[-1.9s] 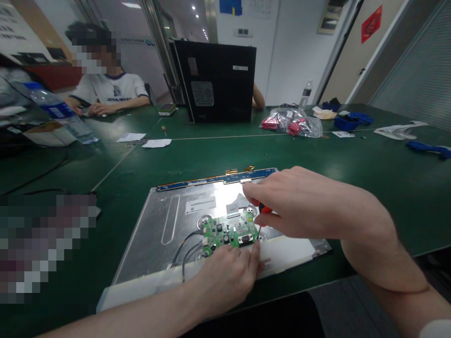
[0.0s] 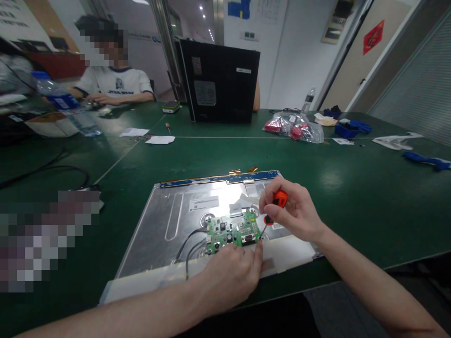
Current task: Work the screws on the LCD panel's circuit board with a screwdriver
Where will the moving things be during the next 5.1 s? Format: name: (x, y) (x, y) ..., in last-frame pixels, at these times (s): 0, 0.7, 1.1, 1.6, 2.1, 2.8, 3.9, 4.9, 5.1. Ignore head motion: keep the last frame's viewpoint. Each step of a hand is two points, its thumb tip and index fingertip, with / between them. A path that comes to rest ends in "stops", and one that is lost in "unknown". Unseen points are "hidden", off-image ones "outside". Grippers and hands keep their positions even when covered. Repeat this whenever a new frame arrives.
right hand: (265, 210)/(268, 210) (277, 193)/(264, 202) (282, 187)/(273, 203) (288, 184)/(274, 211) (288, 182)/(270, 210) (285, 195)/(270, 205) (267, 209)/(274, 204) (264, 217)/(264, 209) (251, 221)/(271, 207)

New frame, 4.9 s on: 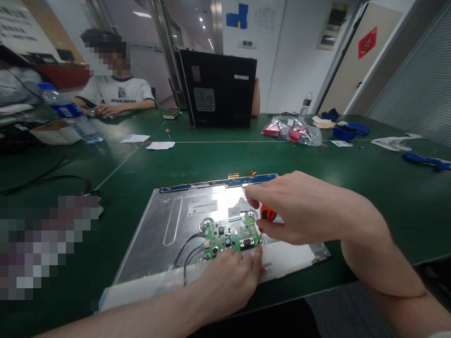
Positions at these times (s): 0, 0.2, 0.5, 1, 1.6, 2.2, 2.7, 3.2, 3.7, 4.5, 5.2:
right hand: (261, 220)/(261, 212) (248, 224)/(268, 210) (262, 219)/(262, 211) (267, 219)/(268, 215) (263, 223)/(268, 211) (255, 230)/(262, 211) (257, 219)/(264, 212) (258, 223)/(264, 210) (264, 217)/(266, 209) (253, 213)/(262, 201) (268, 217)/(266, 213)

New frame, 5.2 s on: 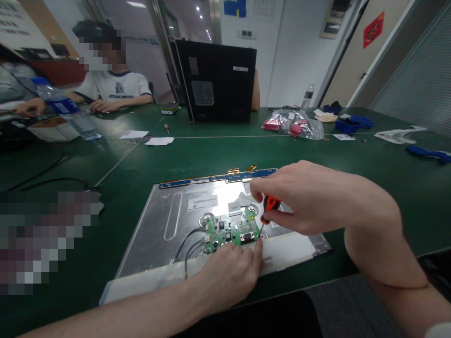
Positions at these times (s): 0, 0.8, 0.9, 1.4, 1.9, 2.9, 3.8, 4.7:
right hand: (268, 211)/(265, 207) (256, 209)/(267, 203) (261, 208)/(262, 204) (262, 222)/(260, 205) (275, 217)/(258, 215) (263, 217)/(267, 212) stops

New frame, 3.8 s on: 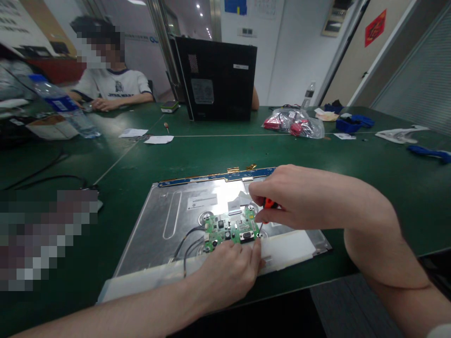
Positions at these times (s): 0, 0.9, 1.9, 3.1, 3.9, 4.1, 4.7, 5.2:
left hand: (261, 262)/(261, 245) (261, 262)/(261, 245) (262, 263)/(261, 244) (262, 264)/(261, 244) (261, 263)/(260, 245) (260, 263)/(260, 246) (253, 237)/(260, 229) (252, 234)/(258, 234)
right hand: (262, 217)/(267, 212) (262, 216)/(267, 211) (270, 214)/(267, 216) (266, 212)/(266, 214) (258, 217)/(265, 209) (255, 216)/(267, 208) (264, 218)/(269, 208) (254, 216)/(271, 207)

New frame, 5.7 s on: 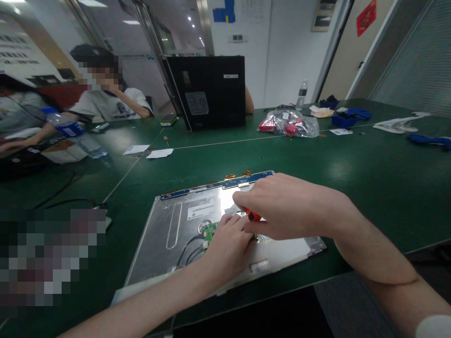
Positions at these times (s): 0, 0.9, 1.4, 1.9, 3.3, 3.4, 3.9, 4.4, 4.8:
orange and black screwdriver: (252, 215) (255, 215) (259, 213) (287, 195) (318, 199) (319, 200) (332, 192) (350, 213) (352, 199)
LCD panel with green circuit board: (217, 233) (217, 233) (217, 233) (221, 234) (286, 210) (287, 210) (297, 203) (300, 201) (304, 200)
left hand: (250, 238)/(256, 238) (247, 242)/(254, 237) (228, 236)/(230, 223) (142, 262)/(146, 248) (241, 238)/(234, 219) (242, 238)/(235, 218) (257, 228)/(248, 211) (263, 225)/(252, 208) (267, 225)/(256, 207)
right hand: (250, 222)/(253, 217) (251, 224)/(253, 215) (255, 220)/(257, 212) (288, 190)/(282, 195) (310, 196)/(307, 198) (312, 196)/(308, 198) (323, 186)/(321, 186) (338, 206)/(338, 209) (345, 196)/(337, 194)

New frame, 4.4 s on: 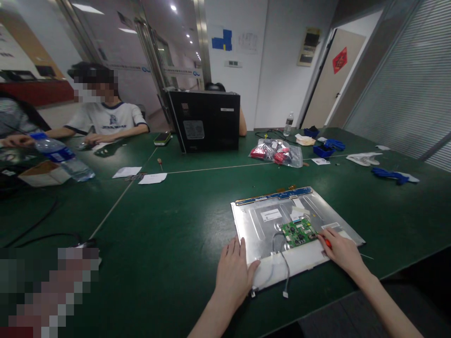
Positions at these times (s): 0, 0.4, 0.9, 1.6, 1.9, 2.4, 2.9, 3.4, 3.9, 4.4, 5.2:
orange and black screwdriver: (329, 244) (330, 230) (315, 222) (335, 227) (339, 234) (341, 234) (338, 234) (333, 226) (319, 235) (374, 239) (335, 261)
LCD panel with green circuit board: (288, 232) (291, 230) (309, 224) (319, 219) (321, 217) (321, 217) (322, 216) (327, 216) (337, 213) (356, 201) (330, 215)
left hand: (254, 258)/(245, 240) (258, 259)/(248, 239) (286, 259)/(271, 233) (300, 250)/(283, 226) (303, 247)/(285, 224) (304, 248)/(286, 224) (304, 247)/(286, 224) (310, 248)/(295, 225) (304, 239)/(296, 234) (225, 265)/(229, 249) (211, 283)/(214, 264)
right hand: (319, 237)/(319, 239) (325, 227)/(318, 224) (303, 217)/(305, 222) (321, 224)/(322, 225) (329, 230)/(327, 230) (341, 234)/(326, 228) (333, 231)/(328, 229) (324, 220)/(324, 221) (307, 230)/(317, 234) (332, 213)/(337, 218) (289, 229)/(299, 230)

